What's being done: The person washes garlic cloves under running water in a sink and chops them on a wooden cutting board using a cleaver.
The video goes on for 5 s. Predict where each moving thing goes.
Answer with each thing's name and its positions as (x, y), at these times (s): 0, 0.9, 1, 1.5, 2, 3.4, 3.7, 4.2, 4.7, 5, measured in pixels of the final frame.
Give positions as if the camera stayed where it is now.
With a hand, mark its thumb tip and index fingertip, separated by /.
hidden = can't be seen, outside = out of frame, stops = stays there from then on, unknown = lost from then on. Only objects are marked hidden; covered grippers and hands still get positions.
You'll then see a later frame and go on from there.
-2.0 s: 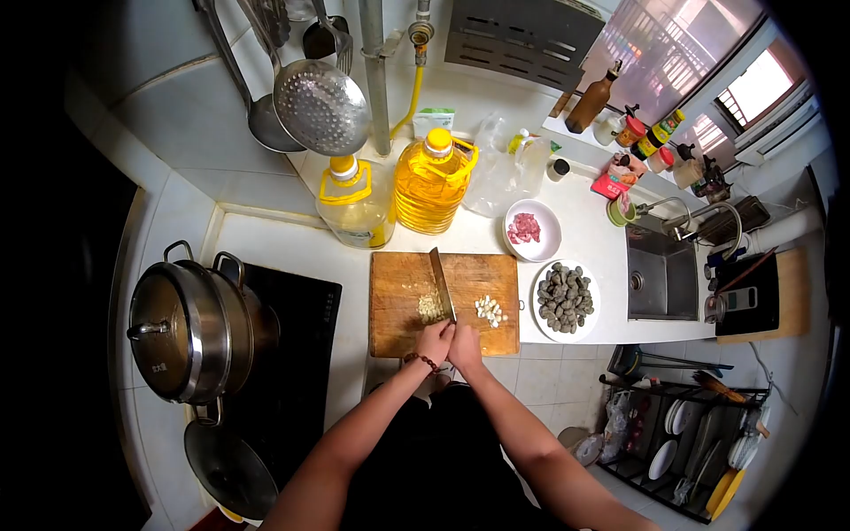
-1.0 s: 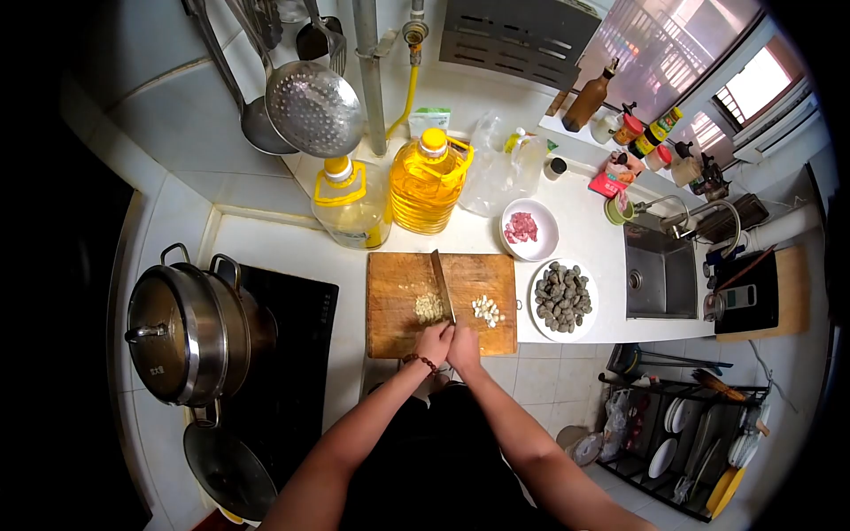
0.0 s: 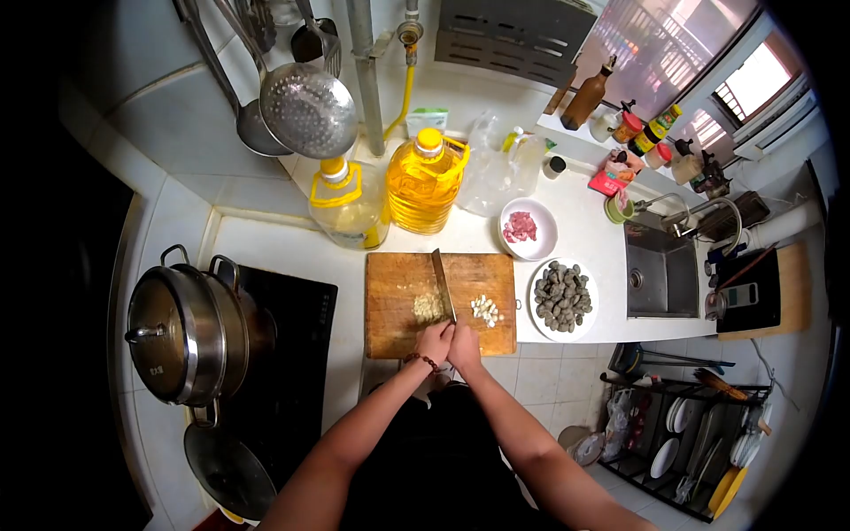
steel cleaver with black handle: (444, 288) (451, 287) (451, 287) (456, 288) (456, 289) (473, 290) (440, 291) (456, 290) stops
left hand: (453, 323)/(452, 317) (461, 325)/(457, 319) (461, 327)/(456, 320) (464, 325)/(460, 320) (453, 332)/(451, 334) (435, 341)/(437, 342) (431, 339)/(429, 336) (434, 327)/(433, 319) (431, 308)/(432, 303) (431, 301)/(431, 297)
right hand: (449, 324)/(454, 323) (456, 326)/(461, 326) (456, 326)/(461, 325) (459, 326)/(465, 320) (460, 325)/(465, 322) (471, 326)/(474, 324) (448, 328)/(453, 326) (452, 322)/(454, 328) (461, 321)/(466, 326) (457, 321)/(463, 325)

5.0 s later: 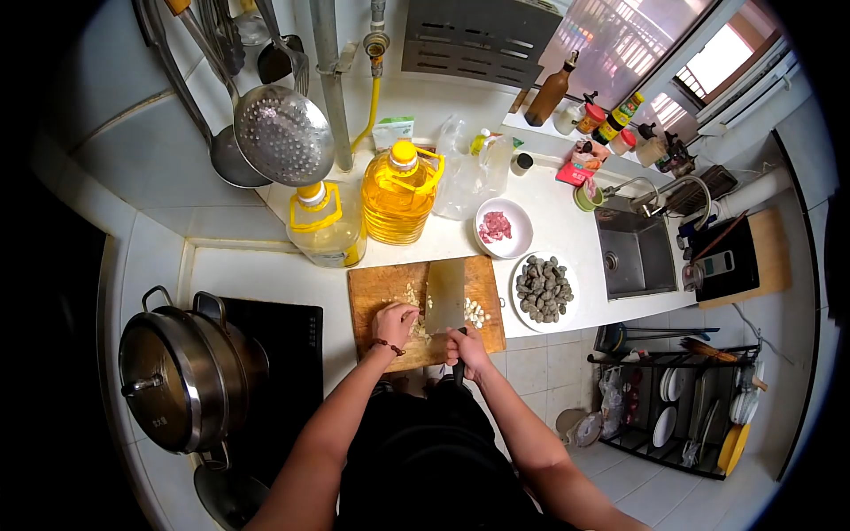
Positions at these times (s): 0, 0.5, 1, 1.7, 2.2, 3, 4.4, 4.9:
steel cleaver with black handle: (448, 299) (446, 302) (445, 306) (452, 303) (449, 304) (447, 342) (436, 338) (437, 339)
left hand: (419, 313)/(418, 309) (424, 311)/(422, 307) (423, 305)/(422, 302) (410, 309)/(410, 304) (410, 323)/(409, 312) (422, 338)/(418, 332) (416, 317)/(410, 315) (422, 318)/(417, 316)
right hand: (447, 329)/(454, 333) (448, 332)/(452, 337) (449, 338)/(455, 343) (458, 336)/(463, 341) (465, 339)/(467, 341) (483, 343)/(467, 329) (475, 336)/(459, 327) (474, 337)/(457, 328)

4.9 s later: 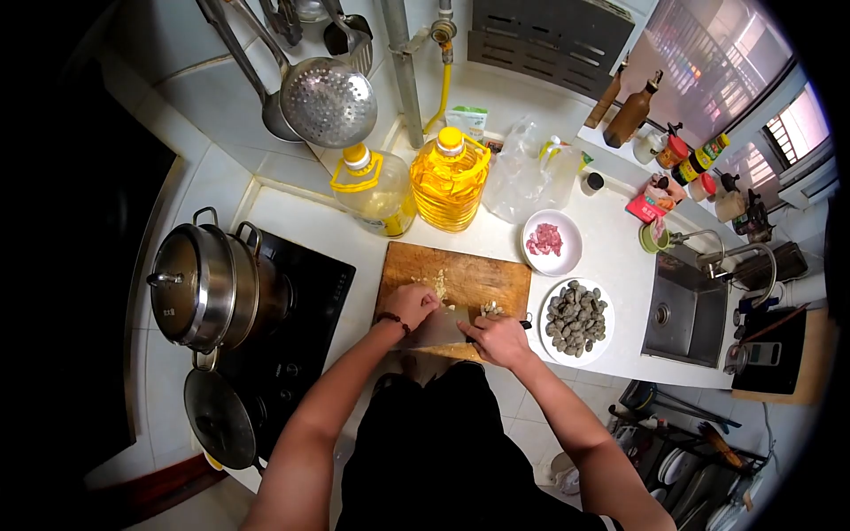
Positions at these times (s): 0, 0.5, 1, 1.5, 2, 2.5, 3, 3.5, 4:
steel cleaver with black handle: (440, 328) (439, 329) (439, 329) (458, 266) (444, 279) (441, 293) (439, 300) (430, 336) (436, 317)
left hand: (436, 305)/(432, 301) (438, 302)/(431, 298) (420, 289)/(420, 285) (408, 292)/(401, 279) (417, 299)/(418, 290) (404, 287)/(398, 268) (403, 288)/(407, 284) (399, 328)/(402, 325) (399, 310)/(401, 306)
right hand: (477, 339)/(463, 325) (475, 339)/(461, 325) (481, 344)/(469, 328) (489, 293)/(486, 281) (470, 300)/(470, 290) (469, 315)/(468, 303) (469, 322)/(468, 310) (463, 351)/(462, 344) (466, 332)/(466, 326)

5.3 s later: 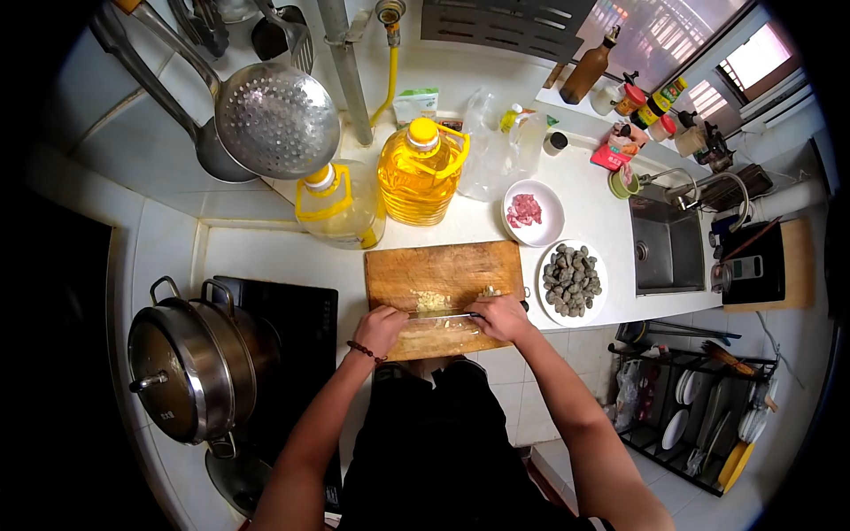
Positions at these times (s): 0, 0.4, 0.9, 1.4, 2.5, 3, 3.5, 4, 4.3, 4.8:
steel cleaver with black handle: (442, 315) (443, 317) (441, 317) (441, 319) (441, 309) (436, 304) (441, 308) (441, 302) stops
left hand: (403, 323)/(405, 317) (403, 323)/(405, 317) (403, 323)/(405, 317) (402, 324)/(404, 318) (400, 315)/(402, 309) (397, 311)/(398, 305) (400, 312)/(402, 306) (403, 306)/(404, 301) stops
right hand: (476, 319)/(473, 312) (477, 320)/(473, 311) (476, 322)/(472, 313) (476, 324)/(472, 316) (473, 314)/(471, 307) (471, 310)/(470, 305) (474, 311)/(475, 305) stops

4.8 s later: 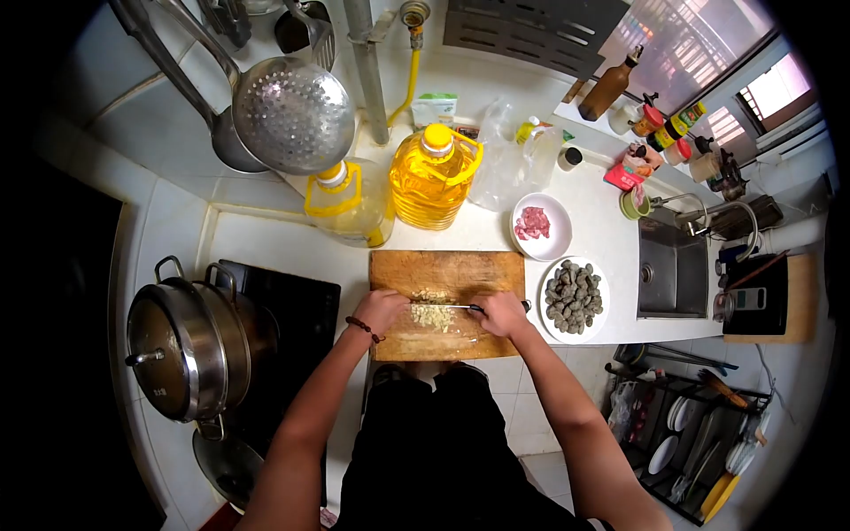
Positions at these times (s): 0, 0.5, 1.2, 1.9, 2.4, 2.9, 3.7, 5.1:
steel cleaver with black handle: (442, 305) (443, 312) (442, 319) (443, 317) (444, 313) (444, 309) (444, 308) (443, 323)
left hand: (405, 306)/(405, 301) (402, 315)/(405, 308) (404, 322)/(406, 316) (405, 321)/(407, 315) (407, 316)/(408, 309) (406, 312)/(407, 306) (405, 312)/(407, 306) (403, 326)/(406, 320)

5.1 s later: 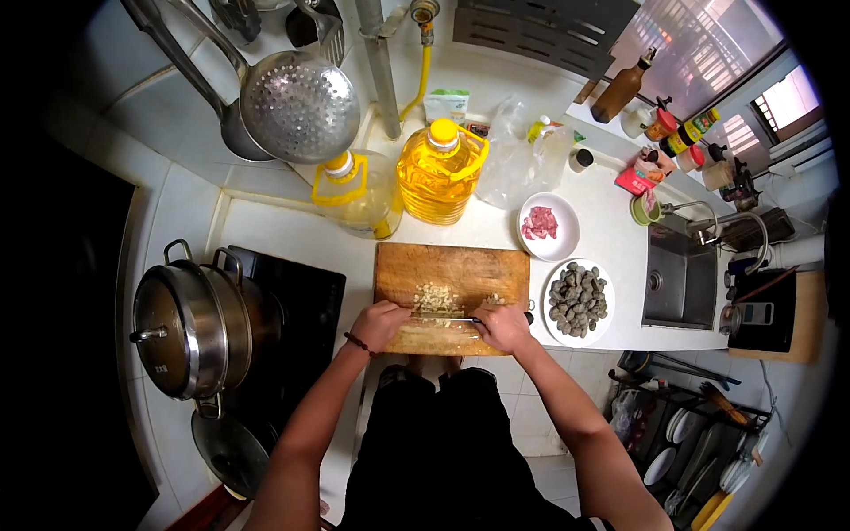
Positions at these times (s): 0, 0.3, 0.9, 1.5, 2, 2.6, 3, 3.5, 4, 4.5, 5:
steel cleaver with black handle: (444, 317) (443, 320) (446, 325) (447, 332) (446, 334) (445, 339) (445, 333) (444, 328) (443, 323) (444, 316) (443, 309)
left hand: (403, 318)/(407, 312) (405, 320)/(408, 315) (409, 324)/(411, 319) (411, 331)/(412, 325) (409, 335)/(410, 329) (408, 339)/(409, 334) (407, 333)/(409, 328) (407, 326)/(409, 320) (405, 322)/(407, 316) (405, 316)/(407, 311) (403, 309)/(407, 303)
right hand: (479, 324)/(477, 317) (479, 328)/(477, 321) (482, 335)/(478, 326) (481, 340)/(479, 332) (480, 342)/(479, 336) (478, 345)/(477, 339) (478, 340)/(477, 333) (479, 337)/(476, 329) (477, 331)/(476, 323) (478, 325)/(477, 317) (477, 318)/(475, 310)

